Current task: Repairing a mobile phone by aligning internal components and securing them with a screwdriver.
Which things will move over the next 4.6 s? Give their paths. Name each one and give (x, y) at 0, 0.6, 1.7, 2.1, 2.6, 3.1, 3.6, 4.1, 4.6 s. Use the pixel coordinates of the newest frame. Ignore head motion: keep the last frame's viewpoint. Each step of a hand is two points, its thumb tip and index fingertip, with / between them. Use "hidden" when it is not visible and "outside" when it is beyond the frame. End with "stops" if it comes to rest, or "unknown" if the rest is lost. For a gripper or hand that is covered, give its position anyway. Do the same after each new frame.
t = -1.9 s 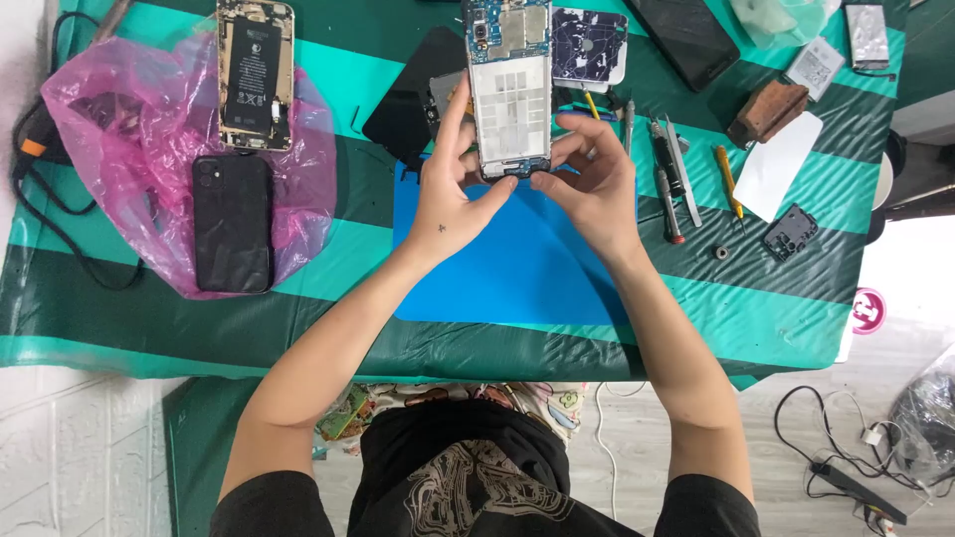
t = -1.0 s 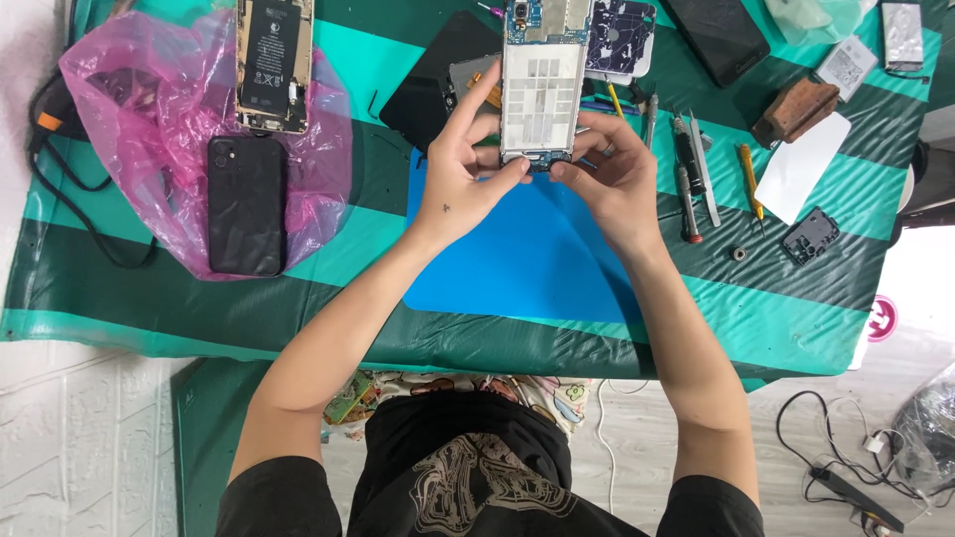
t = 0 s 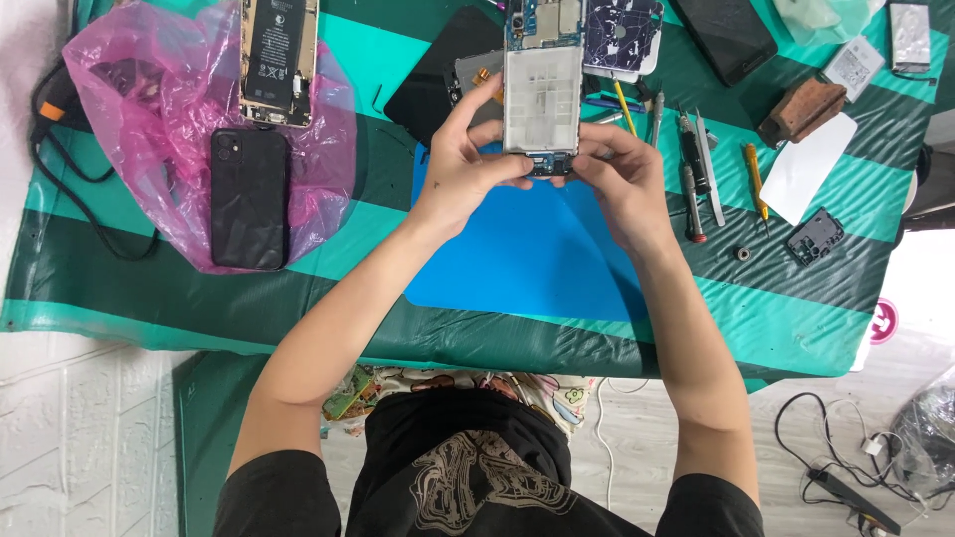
opened phone frame with blue circuit board: (543, 82) (564, 81) (579, 78) (573, 74) (573, 72) (577, 73) (577, 73) (581, 76) (597, 87)
left hand: (533, 162)/(501, 74) (548, 167)/(515, 72) (551, 167)/(524, 86) (547, 164)/(520, 83) (544, 161)/(520, 87) (544, 162)/(520, 90) (546, 164)/(520, 90) (545, 160)/(523, 96) (547, 168)/(532, 114)
right hand: (574, 158)/(567, 133) (560, 172)/(576, 139) (574, 155)/(583, 141) (564, 162)/(575, 126) (562, 163)/(576, 125) (571, 160)/(579, 130) (569, 161)/(578, 126) (561, 163)/(572, 140) (565, 162)/(585, 153)

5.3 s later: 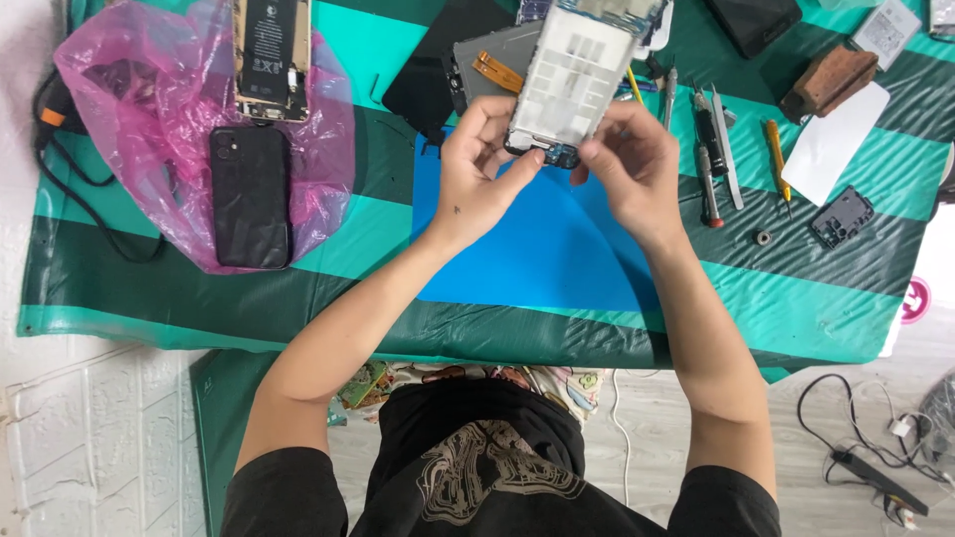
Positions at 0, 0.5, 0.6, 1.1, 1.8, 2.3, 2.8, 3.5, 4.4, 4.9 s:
opened phone frame with blue circuit board: (579, 72) (539, 91) (544, 98) (607, 177) (610, 277) (611, 275) (618, 237) (548, 105) (530, 100) (536, 103)
thin yellow pointed tool: (634, 87) (634, 87) (634, 87) (634, 87) (634, 87) (634, 87) (672, 91) (672, 96) (686, 92) (661, 109)
left hand: (543, 151)/(529, 115) (554, 164)/(532, 91) (559, 175)/(530, 89) (576, 250)/(597, 166) (550, 312)/(589, 278) (551, 311)/(580, 283) (561, 294)/(607, 241) (562, 186)/(539, 104) (555, 175)/(524, 95) (555, 178)/(530, 102)
right hand: (584, 142)/(586, 124) (717, 67)/(716, 63) (721, 71)/(720, 67) (721, 101)/(714, 104) (655, 149)/(655, 139) (657, 148)/(657, 139) (658, 138)/(663, 137) (668, 139)/(663, 135) (696, 120)/(688, 115) (698, 124)/(699, 126)

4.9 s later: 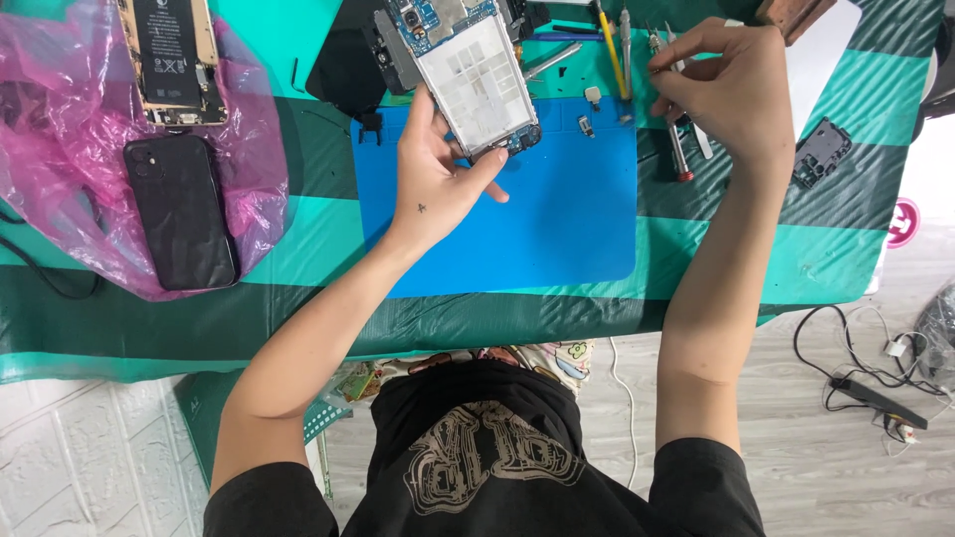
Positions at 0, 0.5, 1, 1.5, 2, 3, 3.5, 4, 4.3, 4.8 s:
opened phone frame with blue circuit board: (470, 72) (472, 72) (474, 68) (475, 68) (479, 69) (482, 70) (486, 70) (474, 61) (375, 10) (354, 10)
left hand: (505, 152)/(462, 71) (506, 151)/(462, 69) (508, 155)/(468, 69) (510, 154)/(472, 72) (512, 158)/(470, 71) (514, 159)/(479, 76) (514, 160)/(484, 82) (503, 150)/(465, 64) (448, 94)/(380, 24) (436, 91)/(353, 16)
right hand: (655, 71)/(655, 73) (677, 39)/(674, 36) (643, 23)/(640, 26) (636, 9)/(630, 11) (631, 21)/(643, 12) (664, 3)/(657, 6) outside outside/(629, 1) (625, 13)/(620, 9) (541, 66)/(539, 60)

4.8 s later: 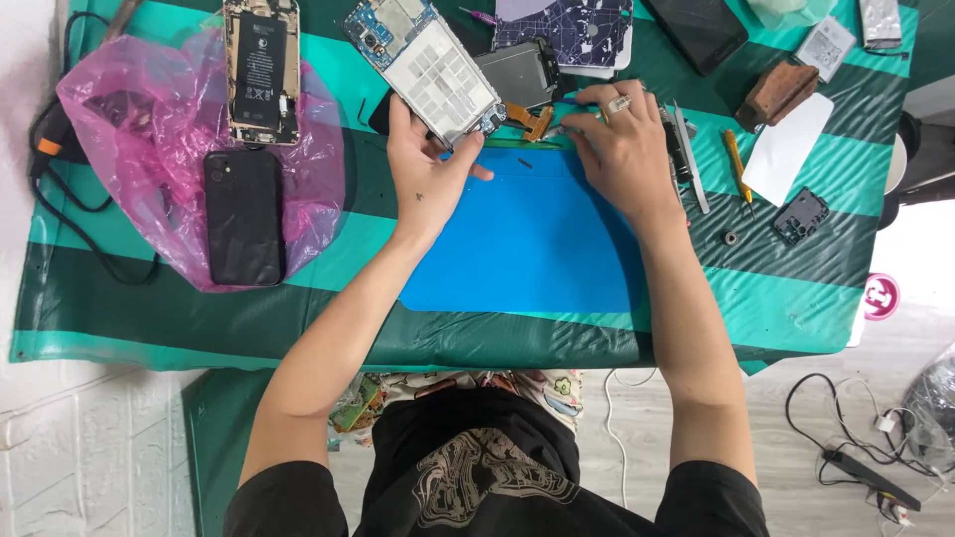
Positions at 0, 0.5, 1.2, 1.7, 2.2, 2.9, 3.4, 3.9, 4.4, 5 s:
opened phone frame with blue circuit board: (425, 67) (426, 73) (589, 231) (559, 244) stops
phone screen with grey metal back: (510, 76) (510, 76) (510, 76) (510, 76) (510, 76) (510, 76) (510, 76) (510, 76) (498, 89) (480, 94)
silver screwdriver: (557, 131) (569, 131) (661, 84) (663, 80) (647, 82) (629, 92) (658, 100) (665, 84) (607, 117) (600, 113)
left hand: (481, 136)/(423, 71) (483, 136)/(433, 80) (542, 284)/(575, 224) (521, 254)/(561, 213) (513, 234)/(550, 204) (530, 210)/(547, 189) (502, 172)/(535, 165) (480, 131)/(496, 108) (485, 117)/(464, 61) (443, 85)/(425, 84)
right hand: (569, 125)/(569, 120) (582, 122)/(586, 119) (666, 86)/(666, 89) (667, 84)/(667, 86) (649, 89)/(652, 90) (640, 92)/(636, 89) (663, 90)/(655, 90) (645, 90)/(642, 83) (601, 121)/(604, 105) (606, 119)/(605, 102)

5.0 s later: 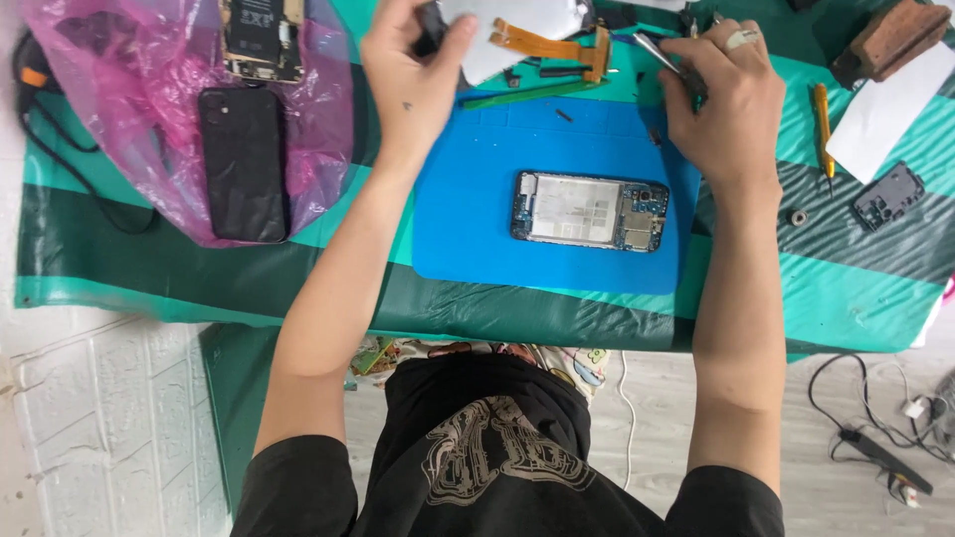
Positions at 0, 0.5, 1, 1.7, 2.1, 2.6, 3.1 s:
phone screen with grey metal back: (512, 27) (424, 32) hidden hidden hidden hidden hidden
orange flex cable: (552, 48) (552, 48) (567, 39) (631, 36) (672, 34) (667, 40) (666, 40)
silver screwdriver: (661, 57) (644, 86) stops
left hand: (468, 14)/(446, 12) outside (480, 33)/(471, 45) (495, 34)/(494, 38) (489, 40)/(485, 44) (502, 62)/(495, 69) (489, 53)/(510, 38)
right hand: (665, 64)/(667, 41) (645, 68)/(641, 50) (602, 94)/(582, 69) (649, 50)/(649, 53) (706, 29)/(716, 27) (718, 32)/(733, 37) (706, 39)/(723, 41)

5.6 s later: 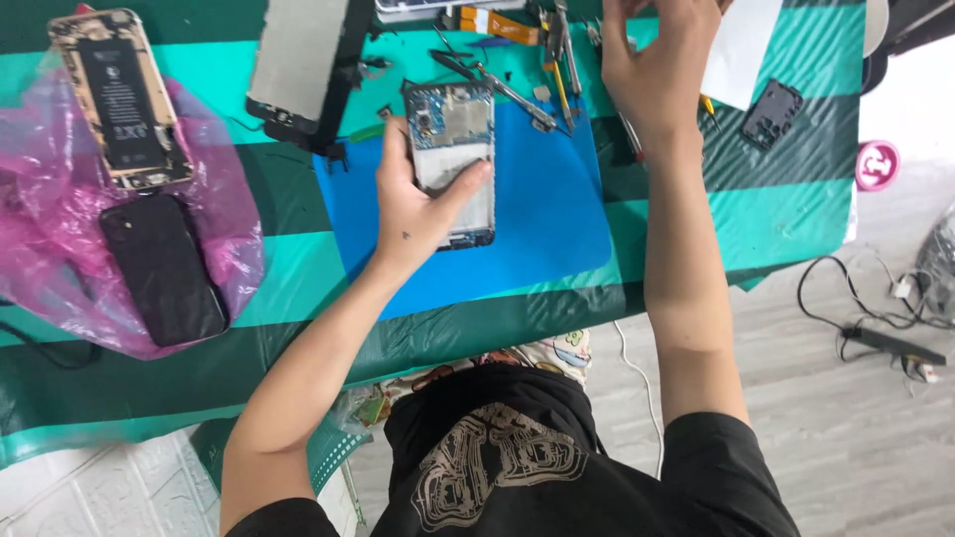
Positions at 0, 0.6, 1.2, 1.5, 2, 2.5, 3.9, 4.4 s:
opened phone frame with blue circuit board: (451, 164) (461, 178) (462, 182) (463, 192) (445, 190) (470, 244) (459, 227) (455, 232)
left hand: (485, 168)/(441, 134) (474, 162)/(453, 134) (466, 159)/(450, 128) (458, 153)/(452, 145) (424, 135)/(429, 123) (490, 185)/(466, 218) (465, 172)/(443, 197) (467, 173)/(435, 204)
right hand: outside (595, 5)/(588, 6) (499, 115)/(490, 105) (496, 117)/(489, 114) (575, 14)/(575, 30) (539, 47)/(547, 13) (505, 75)/(508, 69) (582, 16)/(581, 15)

